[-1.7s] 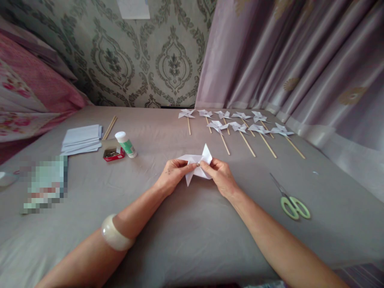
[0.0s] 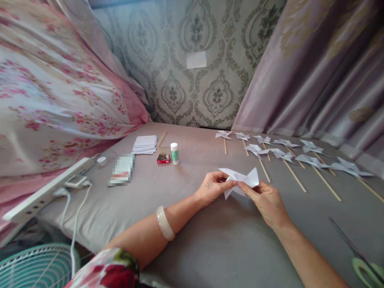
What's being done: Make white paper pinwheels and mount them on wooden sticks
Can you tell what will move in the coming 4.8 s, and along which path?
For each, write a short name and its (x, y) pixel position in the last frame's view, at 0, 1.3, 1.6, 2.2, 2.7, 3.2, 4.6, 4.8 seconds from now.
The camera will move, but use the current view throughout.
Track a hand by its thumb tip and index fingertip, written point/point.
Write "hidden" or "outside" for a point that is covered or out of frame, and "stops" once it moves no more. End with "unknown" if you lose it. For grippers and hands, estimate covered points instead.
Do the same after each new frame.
left hand: (240, 183)/(237, 182) (237, 183)/(237, 183) (235, 181)/(238, 179) (238, 181)/(237, 179) (235, 185)/(240, 182) (234, 188)/(242, 183) (239, 180)/(237, 179) (241, 182)/(238, 182)
right hand: (238, 183)/(237, 180) (244, 184)/(243, 184) (253, 181)/(259, 176) (244, 181)/(241, 181) (240, 182)/(240, 181) (242, 184)/(241, 189) (248, 176)/(243, 175) (240, 181)/(238, 179)

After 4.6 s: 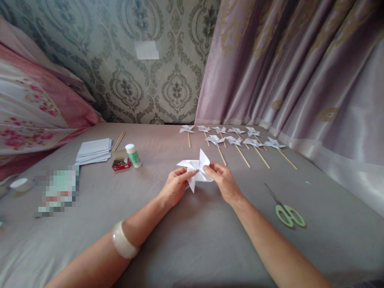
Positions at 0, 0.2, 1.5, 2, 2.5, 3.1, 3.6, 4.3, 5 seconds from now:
white paper pinwheel: (197, 170) (197, 172) (196, 173) (196, 173) (196, 172) (220, 155) (236, 157) (242, 166) (239, 168)
wooden stick: (118, 141) (118, 141) hidden (117, 143) (103, 101) (183, 168) (200, 184) (214, 180) (214, 180)
right hand: (203, 167)/(201, 166) (198, 173)/(197, 171) (198, 172)/(198, 172) (197, 172)/(196, 171) (197, 172)/(196, 170) (222, 157)/(221, 156) (238, 159)/(234, 161) (235, 164)/(234, 170) (234, 166)/(233, 174)

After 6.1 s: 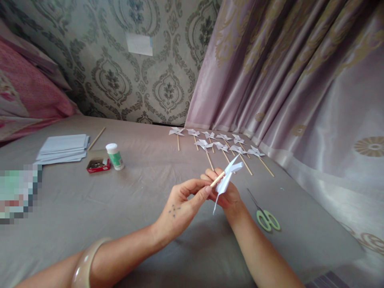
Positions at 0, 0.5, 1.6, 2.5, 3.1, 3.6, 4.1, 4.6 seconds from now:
white paper pinwheel: (227, 176) (226, 175) (208, 164) (233, 185) (234, 185) (226, 181) (201, 161) (193, 150)
wooden stick: (206, 190) (206, 190) (189, 190) (206, 191) (207, 192) (203, 189) (181, 196) (181, 184)
left hand: (214, 188)/(218, 190) (214, 189)/(217, 189) (201, 178)/(200, 185) (213, 195)/(216, 193) (214, 197)/(218, 194) (209, 191)/(214, 191) (198, 175)/(196, 183) (191, 173)/(190, 172)
right hand: (223, 178)/(223, 183) (222, 177)/(223, 183) (209, 165)/(207, 165) (228, 181)/(224, 184) (227, 182)/(226, 183) (222, 178)/(221, 179) (201, 162)/(198, 162) (189, 149)/(192, 150)

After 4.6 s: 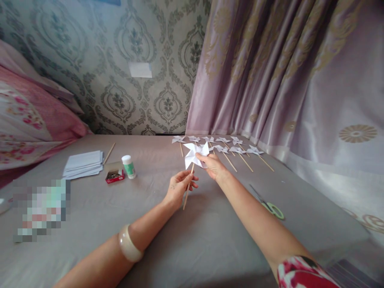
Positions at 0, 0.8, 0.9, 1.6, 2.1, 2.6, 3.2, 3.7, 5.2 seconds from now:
white paper pinwheel: (196, 154) (194, 153) (194, 154) (191, 166) (191, 179) stops
wooden stick: (189, 184) (186, 183) (187, 183) (197, 197) (202, 206) stops
left hand: (196, 173)/(195, 173) (193, 172)/(192, 171) (193, 173)/(193, 172) (200, 182)/(198, 186) (189, 180)/(189, 181) (190, 184)/(190, 185) (190, 183)/(189, 185) (190, 183)/(189, 185) (184, 173)/(183, 179)
right hand: (193, 153)/(195, 154) (194, 164)/(197, 158) (192, 164)/(197, 157) (196, 171)/(196, 167) (193, 185)/(193, 182) (193, 185)/(192, 181) (192, 184)/(192, 180) (193, 182)/(193, 179) (193, 180)/(196, 177)

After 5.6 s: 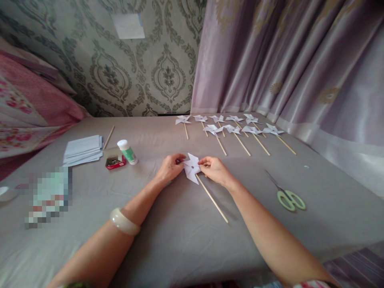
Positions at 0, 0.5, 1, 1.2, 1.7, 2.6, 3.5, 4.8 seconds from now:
wooden stick: (211, 197) (216, 193) (208, 171) (208, 172) (224, 175) (227, 173) (226, 172) (224, 171)
left hand: (181, 164)/(187, 159) (182, 167)/(187, 161) (190, 166)/(190, 168) (188, 166)/(189, 166) (186, 173)/(187, 170) (192, 176)/(190, 175) stops
right hand: (199, 167)/(197, 165) (206, 183)/(206, 184) (212, 169)/(210, 172) (211, 170)/(210, 171) (193, 180)/(195, 178) (199, 174)/(200, 179) (196, 176)/(196, 178) (196, 178)/(198, 178)

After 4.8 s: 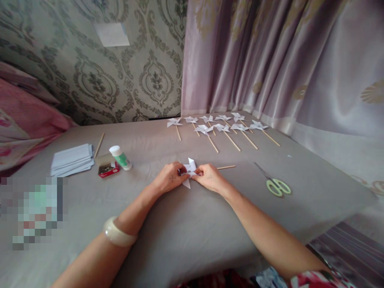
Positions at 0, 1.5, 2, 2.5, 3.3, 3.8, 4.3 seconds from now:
wooden stick: (217, 168) (216, 190) hidden hidden hidden hidden hidden
left hand: (189, 175)/(186, 176) (181, 174)/(183, 171) (183, 173)/(185, 171) (183, 173)/(185, 171) (182, 175)/(185, 172) (184, 173)/(185, 176) (183, 171)/(188, 173)
right hand: (191, 177)/(193, 177) (202, 169)/(200, 171) (196, 179)/(193, 169) (193, 181)/(191, 173) stops

